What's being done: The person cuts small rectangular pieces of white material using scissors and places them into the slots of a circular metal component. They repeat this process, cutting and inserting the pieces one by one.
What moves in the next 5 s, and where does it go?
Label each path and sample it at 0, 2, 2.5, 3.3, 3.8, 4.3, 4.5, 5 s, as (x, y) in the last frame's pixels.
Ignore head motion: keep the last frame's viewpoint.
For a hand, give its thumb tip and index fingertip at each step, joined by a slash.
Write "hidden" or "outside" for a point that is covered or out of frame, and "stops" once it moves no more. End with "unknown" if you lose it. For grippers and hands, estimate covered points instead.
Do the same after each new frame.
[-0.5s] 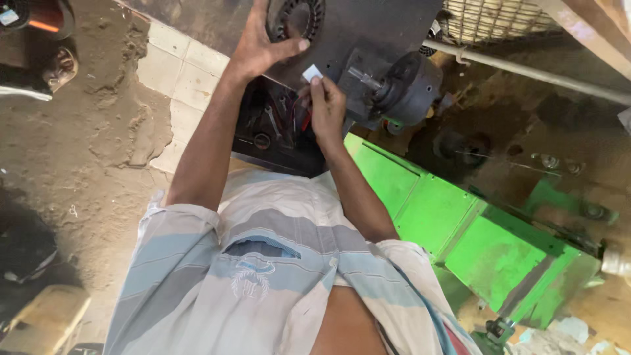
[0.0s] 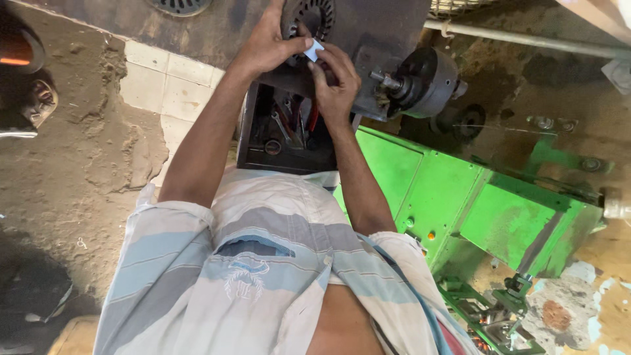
slotted circular metal stator ring: (308, 22) hidden hidden (325, 78) (327, 69) (332, 67) (332, 58) (331, 47)
right hand: (311, 63)/(317, 49) (319, 63)/(328, 76) (323, 72)/(324, 69) (320, 90)/(323, 82) (336, 89)/(327, 86) (349, 84)/(346, 82) (331, 88)/(339, 76) (334, 65)/(335, 61)

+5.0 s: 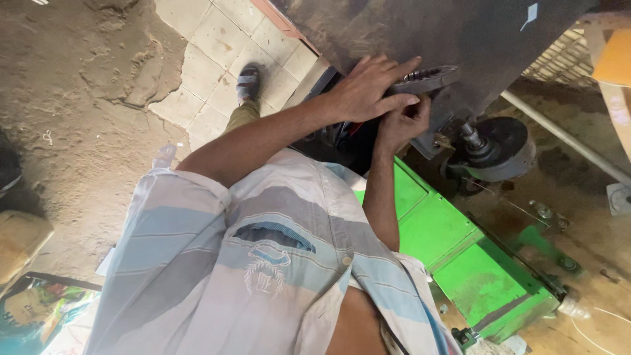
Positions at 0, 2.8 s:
slotted circular metal stator ring: (424, 79) (406, 38)
left hand: (410, 100)/(414, 57) (326, 29)/(329, 36)
right hand: (408, 91)/(411, 87) (330, 58)/(332, 55)

